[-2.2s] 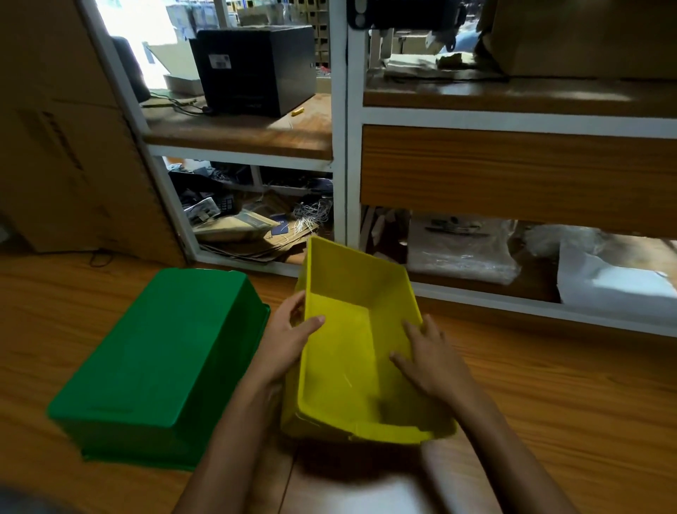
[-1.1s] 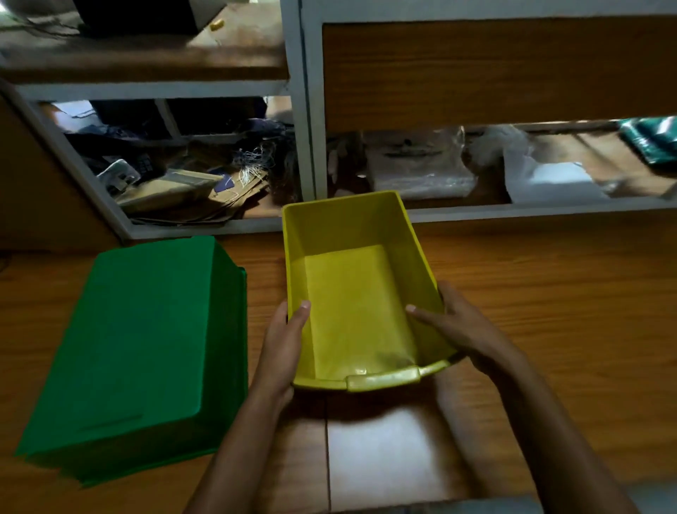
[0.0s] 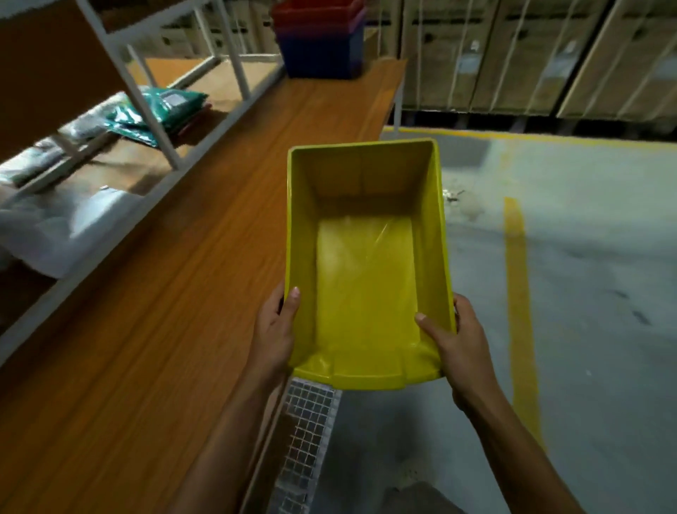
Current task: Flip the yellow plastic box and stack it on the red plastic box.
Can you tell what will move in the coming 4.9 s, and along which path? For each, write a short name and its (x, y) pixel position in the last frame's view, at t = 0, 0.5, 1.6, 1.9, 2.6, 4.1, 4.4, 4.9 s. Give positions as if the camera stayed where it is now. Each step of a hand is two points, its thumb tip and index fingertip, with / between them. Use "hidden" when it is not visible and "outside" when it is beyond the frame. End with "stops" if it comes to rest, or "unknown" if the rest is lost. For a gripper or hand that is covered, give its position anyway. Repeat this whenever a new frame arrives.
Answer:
yellow plastic box: (367, 265) (445, 223) (461, 99) (454, 65) outside (310, 15) stops
left hand: (298, 287)/(304, 271) (425, 210)/(412, 202) (443, 71)/(440, 72) (447, 40)/(440, 38) outside outside outside (401, 43)/(389, 46)
right hand: (413, 311)/(431, 291) (501, 231)/(507, 226) (492, 89)/(500, 86) (497, 42)/(501, 44) outside outside outside (397, 30)/(377, 23)

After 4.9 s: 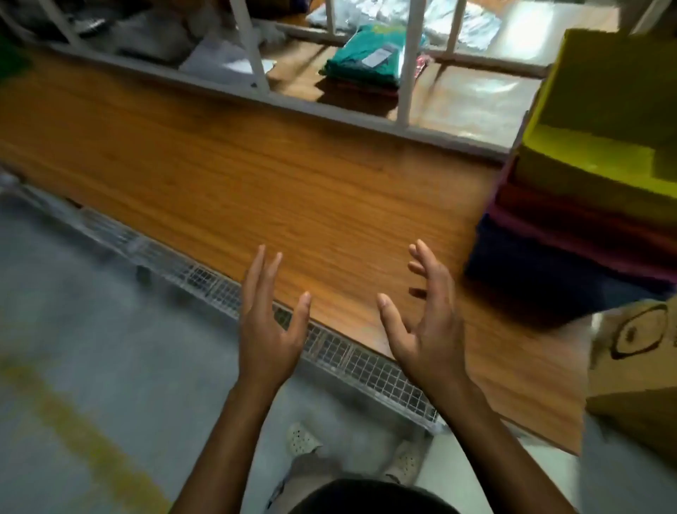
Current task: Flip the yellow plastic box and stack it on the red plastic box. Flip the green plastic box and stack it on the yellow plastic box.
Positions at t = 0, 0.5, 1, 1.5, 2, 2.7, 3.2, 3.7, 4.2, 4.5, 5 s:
green plastic box: (11, 58) (11, 58) (11, 58) (11, 58) (11, 58) (11, 58) (11, 58) (5, 88) (4, 68) outside outside
left hand: (308, 290)/(284, 252) (105, 315)/(75, 290) outside outside outside outside outside outside outside outside outside
right hand: (381, 293)/(417, 242) (160, 297)/(169, 261) (31, 258)/(37, 236) outside outside outside outside outside outside outside outside

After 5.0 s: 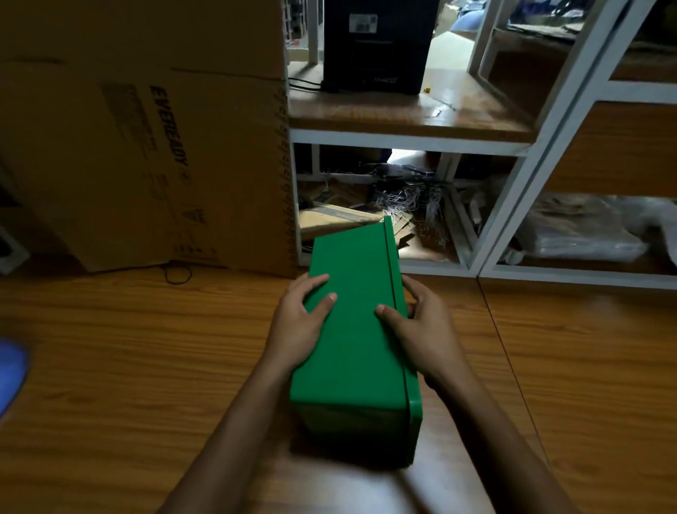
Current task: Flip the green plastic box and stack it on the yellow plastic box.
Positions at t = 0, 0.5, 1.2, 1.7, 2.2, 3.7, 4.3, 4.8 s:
green plastic box: (358, 341) (386, 365) (396, 350) (480, 346) outside outside hidden hidden
left hand: (330, 294)/(329, 276) (326, 315)/(335, 315) (329, 330)/(336, 328) (415, 337)/(430, 323) outside outside unknown
right hand: (377, 306)/(385, 279) (374, 317)/(368, 299) (460, 375)/(464, 356) (554, 424)/(559, 387) outside unknown

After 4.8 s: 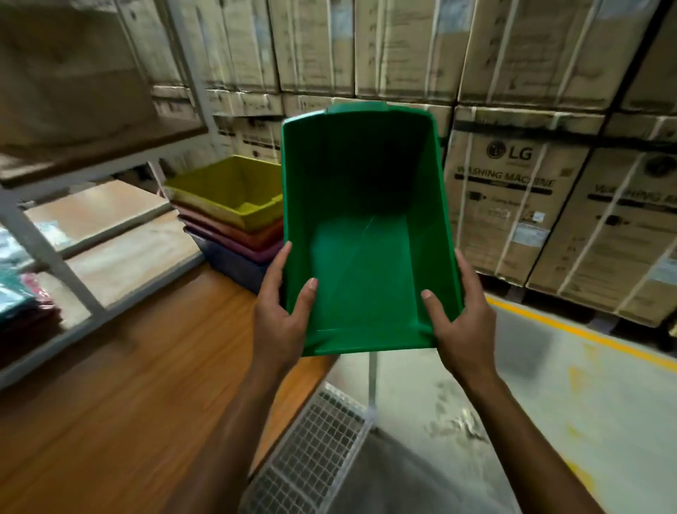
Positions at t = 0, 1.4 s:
green plastic box: (368, 231) (251, 169)
left hand: (312, 279)/(289, 242) (223, 171)/(210, 175)
right hand: (425, 290)/(457, 250) (275, 169)/(273, 158)

